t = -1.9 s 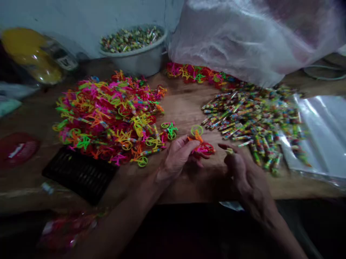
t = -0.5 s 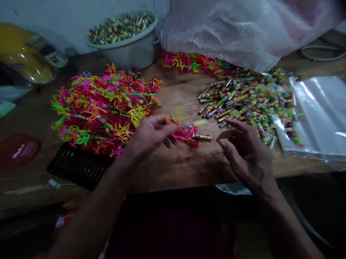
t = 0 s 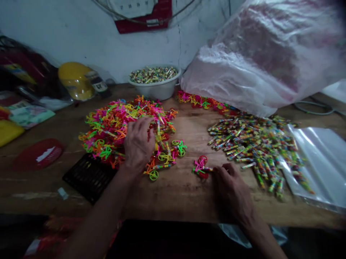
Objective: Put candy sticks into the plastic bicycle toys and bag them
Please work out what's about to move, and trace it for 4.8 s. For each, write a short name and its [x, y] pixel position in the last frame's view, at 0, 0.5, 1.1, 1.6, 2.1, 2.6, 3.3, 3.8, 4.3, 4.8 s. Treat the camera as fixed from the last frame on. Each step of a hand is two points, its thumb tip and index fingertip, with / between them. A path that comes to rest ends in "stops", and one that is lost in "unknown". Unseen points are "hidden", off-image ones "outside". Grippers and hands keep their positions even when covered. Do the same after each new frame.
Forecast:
pink toy bicycle with candy stick: [201, 168] [174, 161] hidden hidden hidden hidden hidden hidden hidden hidden
pink toy bicycle with lime and red wheels: hidden hidden hidden hidden hidden hidden hidden [211, 180] [214, 171] [202, 176]
wrapped candy stick: hidden hidden hidden hidden hidden hidden hidden hidden [242, 186] [216, 182]
left hand: [153, 130]/[156, 119] [175, 137]/[179, 131] [194, 143]/[197, 139] [182, 137]/[185, 132] [195, 140]/[188, 132] [179, 135]/[180, 128] [190, 131]/[195, 123] [187, 170]/[193, 163] [210, 177]/[214, 170] [207, 179]/[207, 179]
right hand: [221, 176]/[213, 172] [181, 173]/[178, 173] [218, 142]/[215, 137] [209, 137]/[207, 137] [215, 111]/[218, 110] unknown

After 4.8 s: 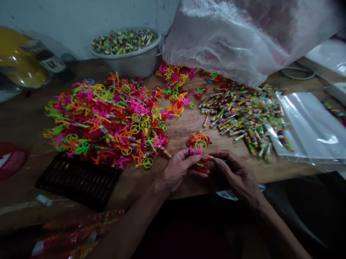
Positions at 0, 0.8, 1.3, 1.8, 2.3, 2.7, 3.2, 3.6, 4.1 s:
pink toy bicycle with lime and red wheels: [200, 155] [209, 161] [208, 164] [165, 133] hidden hidden hidden hidden hidden
wrapped candy stick: [213, 158] [217, 164] [216, 165] hidden hidden hidden hidden hidden hidden
orange toy bicycle with red wheels: [198, 139] [198, 139] [198, 139] [198, 139] [197, 138] [193, 138] [197, 144] [201, 146] [199, 149]
left hand: [204, 157]/[204, 157] [207, 162]/[213, 169] [212, 161]/[214, 167] [170, 126]/[167, 114] [198, 143]/[195, 140] [193, 138]/[196, 138] [197, 143]/[199, 143] [201, 145]/[204, 146] [199, 147]/[202, 149]
right hand: [216, 160]/[211, 157] [218, 171]/[213, 163] [219, 172]/[211, 165] [218, 147]/[213, 141] [211, 123]/[211, 123] [210, 147]/[205, 140] [210, 146]/[206, 141] [210, 151]/[208, 146] [211, 154]/[205, 150]

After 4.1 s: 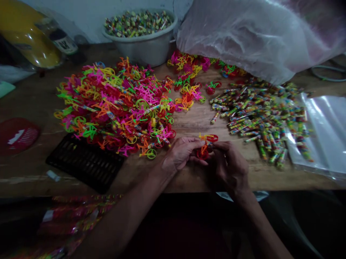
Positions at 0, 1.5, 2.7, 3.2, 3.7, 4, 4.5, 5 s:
orange toy bicycle with red and pink wheels: hidden hidden [192, 94] [211, 136] [215, 138] [210, 136] [216, 144] [222, 146]
wrapped candy stick: hidden [228, 128] [227, 132] [223, 136] [223, 141] [225, 140] [222, 147] [228, 149]
left hand: [207, 144]/[209, 146] [188, 96]/[186, 85] [194, 107]/[198, 101] [210, 139]/[206, 130] [213, 137]/[217, 140] [211, 139]/[215, 139] [217, 146]/[220, 149] [223, 149]/[228, 154]
right hand: [218, 152]/[212, 147] [229, 135]/[225, 128] [228, 138]/[224, 132] [224, 140]/[220, 134] [222, 143]/[217, 138] [231, 143]/[225, 138] [225, 147]/[220, 145] [231, 150]/[227, 149]

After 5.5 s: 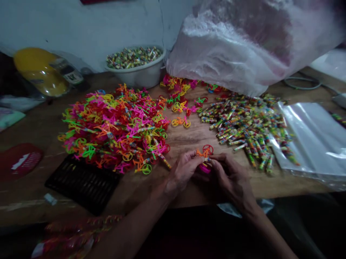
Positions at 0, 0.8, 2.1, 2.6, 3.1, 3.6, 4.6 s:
orange toy bicycle with yellow wheels: [181, 123] [182, 121] [200, 145] [204, 152] [206, 156] [200, 151] hidden
wrapped candy stick: hidden hidden [211, 144] [211, 151] [213, 157] [212, 153] hidden
left hand: [209, 159]/[211, 161] [176, 119]/[180, 118] [200, 143]/[204, 142] [203, 151]/[207, 148] [210, 155]/[212, 156] [202, 143]/[203, 144] [184, 112]/[187, 102]
right hand: [212, 163]/[208, 161] [208, 128]/[208, 129] [210, 148]/[207, 142] [215, 154]/[209, 149] [218, 164]/[210, 157] [219, 160]/[216, 147] [230, 144]/[225, 142]

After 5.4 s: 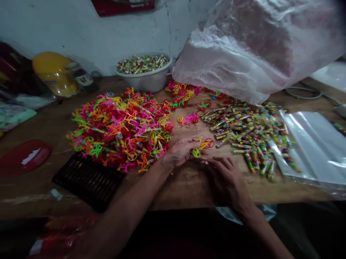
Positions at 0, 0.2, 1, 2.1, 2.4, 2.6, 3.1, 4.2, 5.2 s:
yellow toy bicycle with red and lime wheels: [203, 147] [204, 141] [211, 152] [170, 115] hidden hidden hidden hidden hidden
wrapped candy stick: [206, 163] [214, 158] [221, 157] [184, 116] hidden hidden hidden hidden hidden
pink toy bicycle with yellow and pink wheels: [188, 119] [188, 119] [188, 119] [188, 119] [188, 119] [188, 119] hidden [215, 161] hidden
wrapped candy stick: hidden hidden hidden hidden hidden hidden [226, 144] [225, 163] hidden
left hand: [203, 145]/[204, 144] [202, 139]/[203, 138] [212, 153]/[212, 154] [171, 115]/[171, 120] [122, 90]/[113, 82] [183, 118]/[184, 114] unknown
right hand: [211, 168]/[206, 163] [217, 164]/[214, 156] [225, 160]/[222, 156] [231, 153]/[228, 142] [222, 148]/[218, 145] [221, 146]/[219, 144] [228, 148]/[224, 141] [223, 165]/[218, 164] [238, 155]/[236, 147]

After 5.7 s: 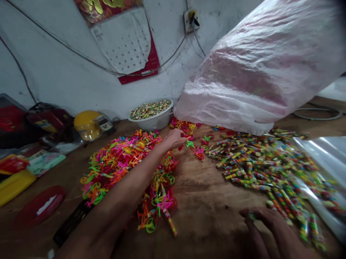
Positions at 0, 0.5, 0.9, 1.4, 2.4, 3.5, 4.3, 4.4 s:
green toy bicycle with red wheels: [190, 144] [205, 197] [226, 210] [226, 207] [223, 219] [207, 214] hidden hidden
wrapped candy stick: [250, 207] [243, 214] [240, 207] [250, 208] [237, 221] [224, 218] hidden hidden
left hand: [189, 139]/[187, 141] [212, 192]/[216, 185] [229, 218]/[233, 218] [232, 221]/[229, 217] [227, 225]/[234, 227] [208, 213]/[208, 215] [190, 155]/[187, 154] [200, 158]/[193, 157]

